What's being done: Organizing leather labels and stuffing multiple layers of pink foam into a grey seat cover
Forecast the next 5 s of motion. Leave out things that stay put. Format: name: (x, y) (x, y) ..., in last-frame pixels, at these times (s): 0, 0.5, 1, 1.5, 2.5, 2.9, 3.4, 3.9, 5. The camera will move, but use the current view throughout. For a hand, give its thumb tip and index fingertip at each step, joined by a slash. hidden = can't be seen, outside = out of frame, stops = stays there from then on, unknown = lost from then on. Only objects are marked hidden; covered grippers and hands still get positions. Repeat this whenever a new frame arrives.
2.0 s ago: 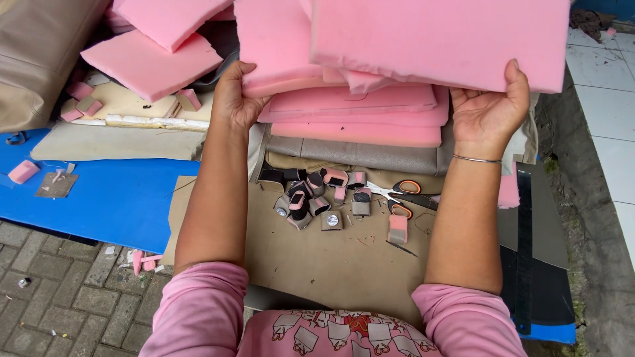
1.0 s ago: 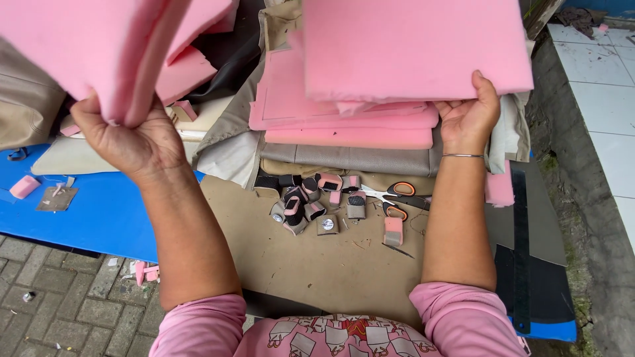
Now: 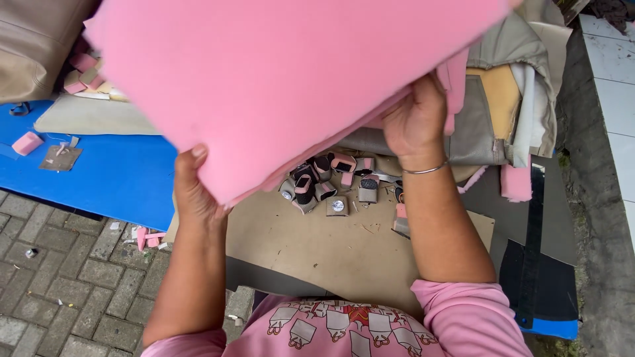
grey seat cover with yellow lining: (474, 119) (474, 119) (474, 119) (474, 119) (474, 119) (474, 119) (396, 107) (406, 106) (388, 147)
small pink foam sheet with marked outline: (333, 53) (333, 53) (343, 48) (351, 23) (153, 98) (139, 110) stops
tapered pink foam sheet: (406, 100) (406, 100) (446, 55) (428, 60) (266, 110) stops
thick pink foam sheet: (392, 111) (392, 111) (346, 117) (351, 84) (241, 174) (216, 176) stops
rough-edged pink foam sheet: (278, 79) (142, 125) (151, 123) (151, 131) (107, 203) stops
pink foam sheet with dark speck: (321, 108) (220, 145) (227, 149) (226, 143) hidden hidden hidden hidden hidden
bunch of thin pink foam sheets: (342, 134) (138, 227) (130, 228) (129, 225) (114, 225) stops
orange-handled scissors: (391, 180) (391, 180) (391, 180) (391, 180) (391, 180) (398, 183) (434, 207) (434, 207) hidden
pink and grey foam-backed label: (402, 218) (402, 218) (402, 218) (402, 218) (402, 218) (403, 217) (392, 209) (392, 209) hidden
left hand: (204, 151)/(205, 121) (157, 206)/(139, 193) (163, 209)/(125, 209) (154, 212)/(128, 229) (216, 154)/(189, 118) (185, 149)/(156, 116) (196, 153)/(163, 123) (192, 156)/(159, 123) (349, 92)/(353, 75)
right hand: (408, 71)/(409, 51) (388, 69)/(417, 28) (429, 74)/(438, 78) (472, 51)/(488, 29) (355, 128)/(347, 115) (403, 197)/(391, 178) (482, 114)/(500, 99) (505, 150)/(514, 119) (377, 110)/(364, 104)

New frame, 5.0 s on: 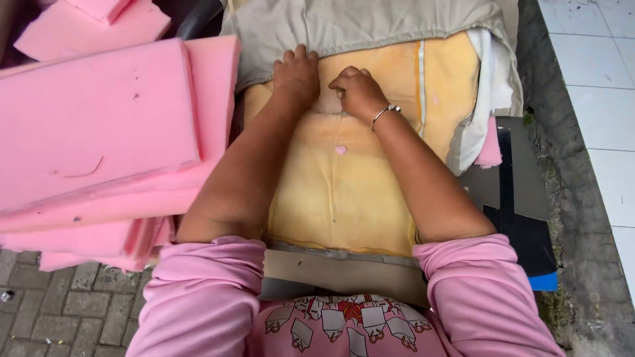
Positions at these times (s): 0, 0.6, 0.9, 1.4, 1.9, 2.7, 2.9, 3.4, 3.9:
grey seat cover with yellow lining: (357, 129) (355, 115) (349, 122) (344, 138) (348, 137) (345, 139) (353, 134) (349, 148) (337, 174)
small pink foam sheet with marked outline: (89, 124) (89, 124) (89, 124) (89, 124) (65, 122) (86, 163) (91, 100) outside (379, 141)
left hand: (310, 77)/(312, 58) (295, 45)/(298, 40) outside (276, 8)/(270, 9) (300, 36)/(301, 39) (319, 79)/(311, 58) (313, 72)/(309, 55) (295, 57)/(297, 47) outside
right hand: (342, 92)/(329, 87) (340, 161)/(342, 163) (349, 167)/(357, 168) (403, 167)/(393, 168) (172, 91)/(171, 34) (199, 157)/(197, 124) (223, 124)/(223, 93) (518, 70)/(563, 40) (448, 137)/(442, 106)

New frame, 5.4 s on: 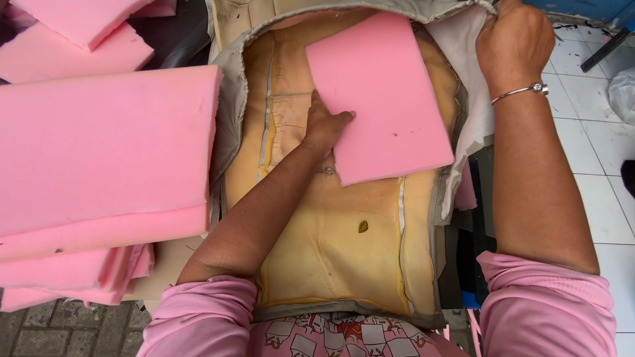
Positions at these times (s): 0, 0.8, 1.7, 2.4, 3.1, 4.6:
grey seat cover with yellow lining: (337, 188) (342, 183) (330, 174) (318, 183) (318, 183) (343, 229)
small pink foam sheet with marked outline: (379, 99) (415, 120) (413, 108) stops
tapered pink foam sheet: (99, 149) (99, 149) (99, 149) (84, 116) (408, 90) (337, 134)
left hand: (352, 111)/(312, 91) (378, 105)/(369, 77) (319, 113)/(304, 68) (231, 137)/(229, 97) (315, 180)/(314, 153) (255, 34)/(255, 1)
right hand: (497, 23)/(498, 16) (469, 31)/(474, 25) (416, 88)/(437, 61) (314, 122)/(293, 109) (467, 136)/(490, 79) (408, 181)/(400, 130)

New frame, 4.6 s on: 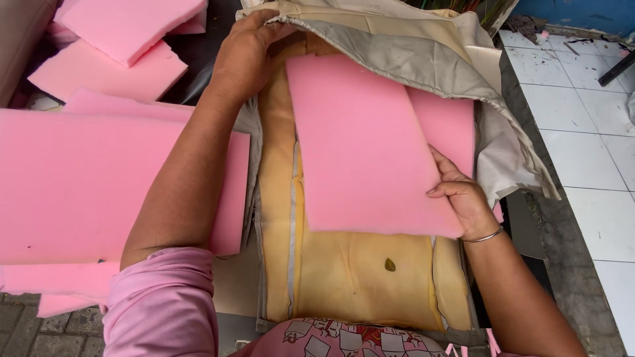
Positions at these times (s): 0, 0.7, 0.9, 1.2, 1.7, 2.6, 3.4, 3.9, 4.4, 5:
grey seat cover with yellow lining: (367, 243) (362, 284) (365, 306) (326, 266) (368, 226) (360, 183) (361, 230) (361, 230) (361, 230) (343, 151)
tapered pink foam sheet: (362, 149) (341, 176) (357, 191) (349, 177) (347, 137) (378, 92) (366, 110) (366, 110) (366, 110) (380, 101)
thick pink foam sheet: (99, 188) (99, 188) (99, 188) (99, 188) (99, 188) (99, 188) (98, 204) (67, 161) hidden (390, 240)
left hand: (283, 52)/(284, 22) (253, 55)/(278, 29) (254, 55)/(283, 24) (258, 54)/(284, 28) (246, 51)/(298, 35) (282, 75)/(308, 53) (234, 120)/(221, 125) (245, 70)/(203, 62) (338, 28)/(313, 13) (309, 124)/(305, 96)
right hand: (432, 196)/(422, 145) (433, 194)/(400, 144) (415, 186)/(403, 156) (436, 154)/(433, 151) (382, 187)/(350, 148) (346, 108)/(335, 87) (334, 162)/(328, 138) (314, 203)/(309, 164) (414, 148)/(459, 110) (436, 257)/(405, 238)

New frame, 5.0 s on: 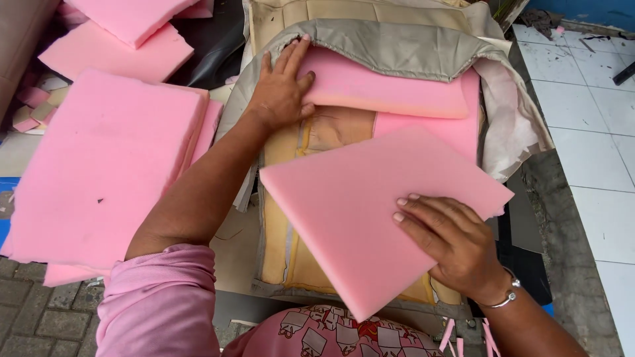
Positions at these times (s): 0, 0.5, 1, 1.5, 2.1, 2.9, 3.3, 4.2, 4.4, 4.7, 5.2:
grey seat cover with yellow lining: (342, 134) (350, 199) (356, 176) (337, 189) (337, 189) (337, 189) (337, 189) (342, 105) (349, 215) (351, 219) (350, 208)
tapered pink foam sheet: (382, 87) (395, 48) (404, 41) (390, 82) (372, 93) (372, 93) (385, 78) (411, 47) (410, 52) (411, 61) (375, 95)
thick pink foam sheet: (377, 208) (385, 123) (356, 91) (380, 113) hidden hidden hidden (393, 65) (397, 71) (398, 85) hidden
rough-edged pink foam sheet: (104, 169) (104, 169) (104, 169) (104, 169) (80, 166) (203, 153) (383, 134) (375, 182) (363, 142) (344, 132) (324, 140)
left hand: (311, 109)/(309, 81) (313, 54)/(317, 33) (306, 46)/(311, 25) (308, 91)/(314, 79) (213, 129)/(163, 79) (53, 37)/(73, 48) (290, 42)/(305, 28) (314, 68)/(330, 32) (315, 68)/(331, 33) (317, 82)/(335, 45) (241, 113)/(210, 57)
right hand: (426, 235)/(397, 216) (364, 152)/(345, 137) (330, 111)/(314, 93) (333, 108)/(334, 96) (328, 173)/(322, 154) (326, 166)/(332, 103) (470, 121)/(482, 81) (379, 232)/(361, 212) (362, 169)/(345, 155) (334, 160)/(323, 141) (356, 185)/(353, 170)

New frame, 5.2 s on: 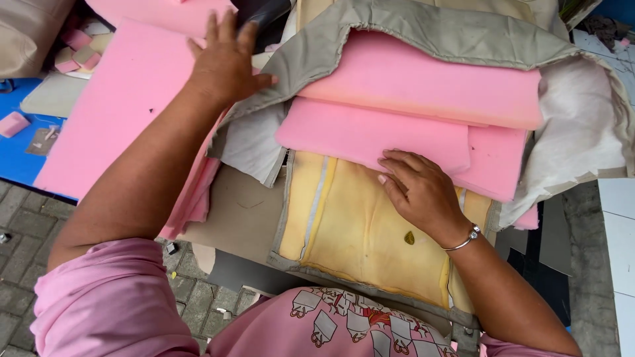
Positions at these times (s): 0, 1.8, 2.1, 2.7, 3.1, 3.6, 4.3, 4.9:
grey seat cover with yellow lining: (367, 198) (367, 198) (399, 56) (386, 206) (386, 204) (377, 196) stops
tapered pink foam sheet: (422, 84) (488, 89) (469, 39) (508, 7) (507, 19) (442, 66) (407, 74) (421, 48)
thick pink foam sheet: hidden hidden (430, 49) (483, 30) (486, 48) (425, 102) (395, 108) (408, 88)
pink foam sheet with dark speck: (124, 114) (532, 216) (477, 207) (390, 95) (393, 87) (390, 111) stops
left hand: (276, 83)/(253, 19) (347, 101)/(359, 79) (371, 43)/(368, 13) (375, 1)/outside outside (354, 93)/(371, 51) (352, 98)/(363, 60) (365, 64)/(385, 40)
right hand: (384, 176)/(382, 160) (616, 243)/(628, 225) (515, 279)/(484, 268) (379, 128)/(369, 112) (378, 110)/(365, 91) (351, 156)/(358, 108) (431, 161)/(434, 146) (471, 118)/(474, 107)

